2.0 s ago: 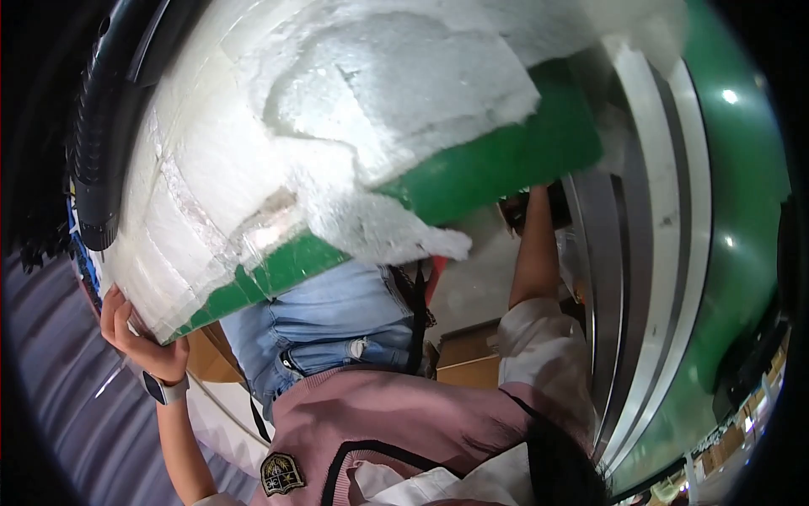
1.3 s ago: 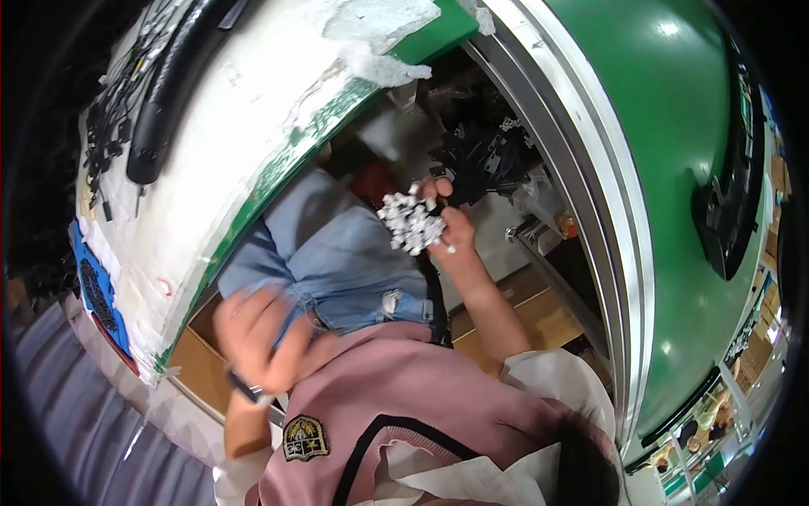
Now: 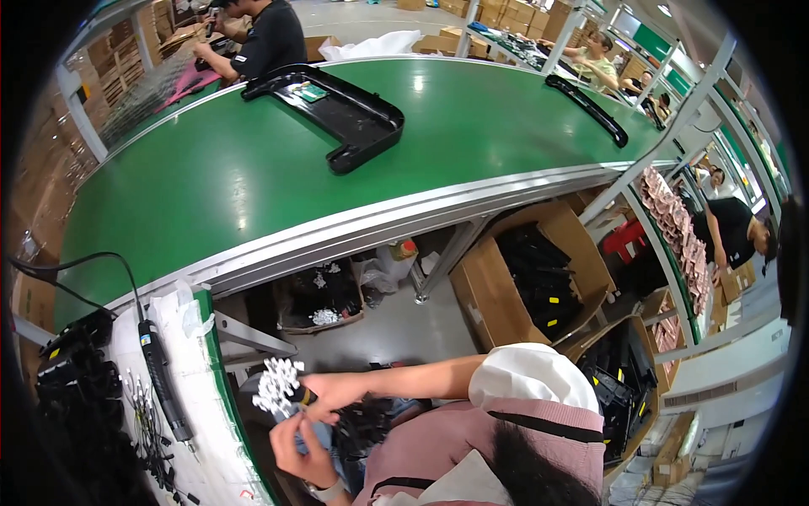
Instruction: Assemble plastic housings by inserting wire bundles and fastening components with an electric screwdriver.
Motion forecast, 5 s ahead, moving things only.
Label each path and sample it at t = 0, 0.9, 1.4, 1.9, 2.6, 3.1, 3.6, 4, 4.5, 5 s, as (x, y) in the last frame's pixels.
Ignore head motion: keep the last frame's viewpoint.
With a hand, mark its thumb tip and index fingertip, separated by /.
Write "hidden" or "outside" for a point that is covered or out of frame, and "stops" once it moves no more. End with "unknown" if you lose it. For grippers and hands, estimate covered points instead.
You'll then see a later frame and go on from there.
black wire bundle with white connectors: (316, 405) (320, 422) (321, 423) (323, 424) (323, 425) stops
yellow rubber band: (306, 396) (313, 420) (314, 421) (313, 421) hidden hidden hidden hidden hidden hidden
left hand: (299, 422)/(298, 419) (307, 436)/(305, 434) (309, 434)/(309, 436) (313, 435)/(310, 436) (313, 431)/(309, 432) (314, 436)/(309, 437) (311, 435)/(306, 434) (312, 437)/(307, 436) (315, 434)/(308, 434) (307, 436)/(301, 436)
right hand: (310, 422)/(308, 417) (327, 445)/(324, 438) (330, 446)/(325, 439) (332, 440)/(320, 435) (314, 418)/(313, 425) (312, 425)/(319, 432) (310, 421)/(317, 428) (310, 422)/(318, 428) (311, 422)/(314, 428) (307, 422)/(307, 414)

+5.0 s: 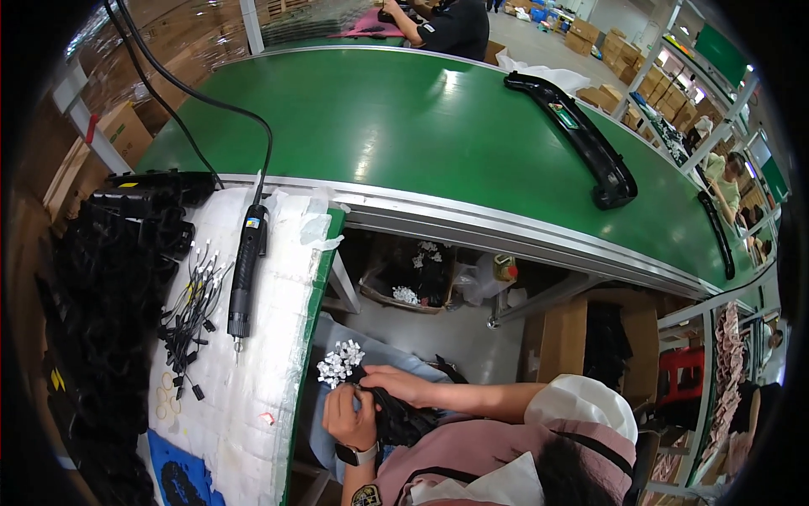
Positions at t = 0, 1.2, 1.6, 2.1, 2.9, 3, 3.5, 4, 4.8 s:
black wire bundle with white connectors: (369, 392) (364, 392) (366, 389) (369, 386) (384, 365) (390, 364) (421, 349) (429, 353) (432, 355)
yellow rubber band: hidden hidden hidden hidden (359, 361) (366, 361) (392, 347) (386, 344) (398, 341)
left hand: (355, 390)/(352, 387) (350, 389)/(347, 390) (350, 386)/(345, 381) (356, 385)/(353, 387) (366, 355)/(332, 345) (375, 353)/(333, 343) (394, 338)/(345, 326) (399, 338)/(376, 324) (405, 339)/(394, 337)
right hand: (361, 378)/(358, 370) (346, 379)/(357, 390) (347, 373)/(354, 388) (352, 366)/(354, 379) (373, 348)/(377, 352) (379, 348)/(379, 349) (413, 333)/(404, 335) (422, 346)/(420, 346) (427, 363)/(418, 346)

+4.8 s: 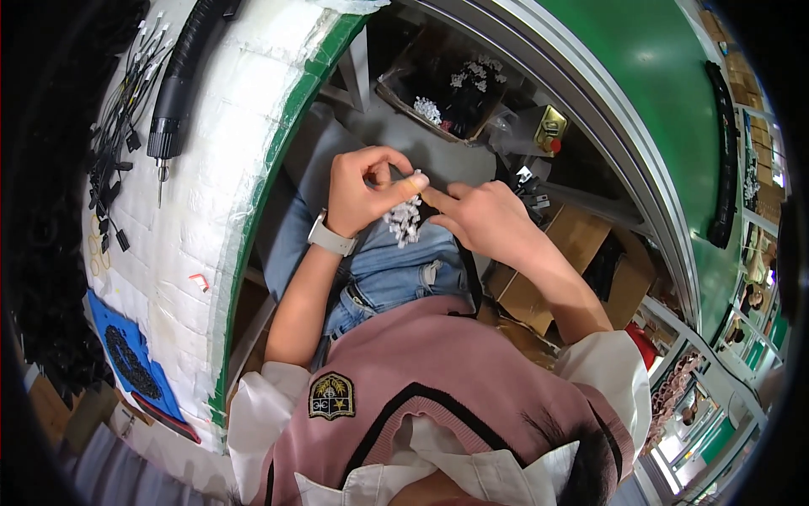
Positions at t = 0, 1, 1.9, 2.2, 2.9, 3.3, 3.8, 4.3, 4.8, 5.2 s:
black wire bundle with white connectors: (449, 215) (460, 217) (437, 185) (441, 187) (443, 185) (447, 205) (430, 209) (417, 228) (456, 188) (472, 194)
yellow rubber band: (411, 181) hidden hidden hidden (442, 181) (402, 182) (411, 198) (398, 183) (417, 183) hidden
left hand: (423, 183)/(407, 173) (418, 159)/(421, 183) (411, 163)/(414, 149) (436, 184)/(437, 168) (419, 192)/(411, 204) (404, 172)/(368, 136) (425, 195)/(408, 141) (416, 179)/(409, 186) (413, 174)/(425, 161) (373, 181)/(378, 174)
right hand: (438, 223)/(435, 196) (447, 212)/(442, 186) (447, 155)/(430, 160) (447, 149)/(424, 157) (459, 147)/(439, 161) (472, 157)/(446, 189) (403, 210)/(414, 198) (407, 246)/(399, 199) (460, 159)/(428, 174) (493, 161)/(437, 145)

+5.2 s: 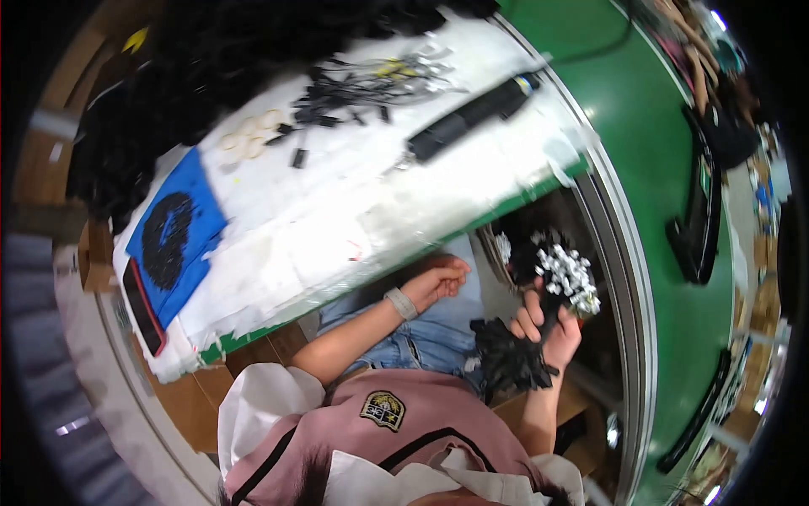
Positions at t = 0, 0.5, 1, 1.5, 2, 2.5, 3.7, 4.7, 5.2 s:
black wire bundle with white connectors: (544, 316) (479, 58) (347, 80) (342, 94) (345, 95) (345, 104) (362, 95) (352, 115) (385, 64)
left hand: (462, 273)/(467, 271) (439, 257)/(444, 254) (431, 256)/(436, 253) (418, 247)/(434, 251) (409, 251)/(428, 255) (408, 254)/(428, 259) unknown
right hand: (566, 302)/(540, 276) outside (391, 69)/(395, 63) (358, 128)/(344, 63) (415, 99)/(339, 52) (411, 115)/(337, 67) (395, 79)/(361, 43) (389, 98)/(364, 81) (364, 52)/(366, 50)

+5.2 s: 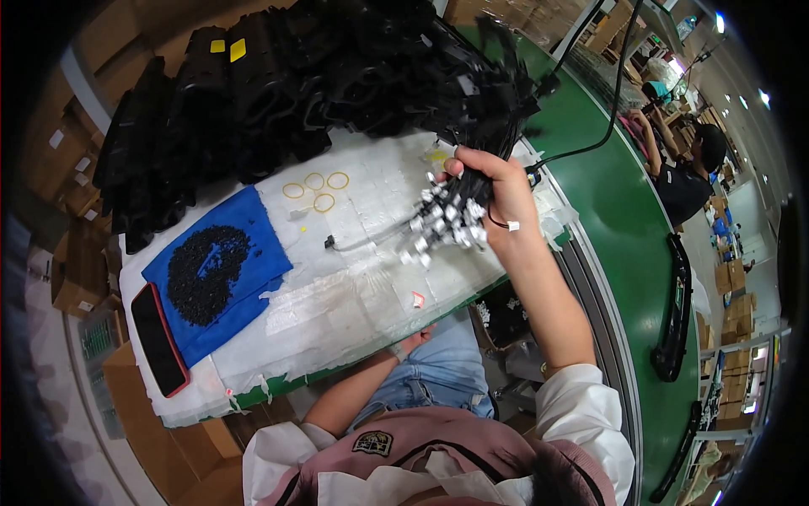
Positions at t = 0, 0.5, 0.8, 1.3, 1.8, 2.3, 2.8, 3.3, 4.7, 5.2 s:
black wire bundle with white connectors: (478, 164) (413, 148) (418, 148) (406, 159) (459, 165) stops
black wire bundle with white connectors: hidden hidden hidden hidden hidden (463, 323) (481, 325) (504, 327) (476, 316) (466, 323)
black wire bundle with white connectors: hidden hidden hidden hidden hidden hidden hidden (512, 324) (496, 334) (485, 337)
single black wire with connector: (360, 243) (332, 201) stops
left hand: (415, 307)/(428, 311) (424, 314)/(431, 313) (425, 312)/(433, 313) (424, 318)/(428, 315) (414, 315)/(421, 310) (459, 340)/(464, 334) (453, 340)/(452, 336) (457, 332)/(458, 342) (487, 300)/(490, 304) (481, 306)/(482, 300)
right hand: (462, 151)/(462, 149) (414, 161)/(411, 164) (445, 178)/(442, 150) (424, 179)/(400, 146) (581, 339)/(565, 334) (471, 325)/(479, 321) (477, 314)/(482, 309) (523, 327)/(524, 322) (515, 331)/(504, 314) (492, 342)/(489, 324)

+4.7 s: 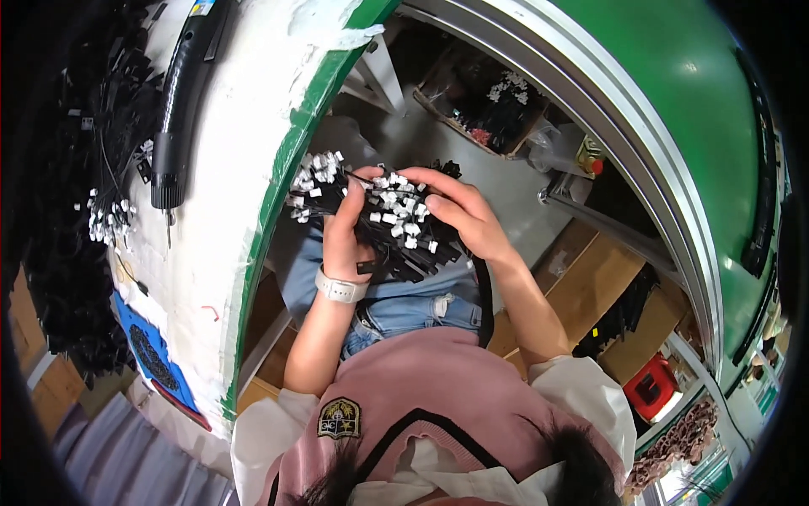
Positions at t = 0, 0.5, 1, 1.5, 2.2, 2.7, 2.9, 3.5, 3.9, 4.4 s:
black wire bundle with white connectors: (348, 215) (350, 224) (373, 224) (352, 233) (396, 193) (382, 201) (380, 200) (371, 198) (361, 193) (356, 195)
black wire bundle with white connectors: (415, 205) (411, 208) (494, 177) (513, 119) (496, 108) stops
left hand: (352, 182)/(374, 173) (354, 189)/(366, 168) (368, 209)/(373, 195) (323, 206)/(336, 205) (389, 194)/(382, 202) (363, 212)/(361, 204) (359, 213)/(358, 206) (351, 207)/(351, 199) (346, 199)/(343, 195) (337, 199)/(333, 198)
right hand: (433, 198)/(409, 171) (416, 219)/(400, 194) (481, 184)/(469, 174) (503, 100)/(508, 108) (383, 231)/(380, 176) (379, 236)/(377, 224) (379, 236)/(377, 225) (369, 225)/(371, 208) (355, 220)/(361, 202) (354, 220)/(359, 205)

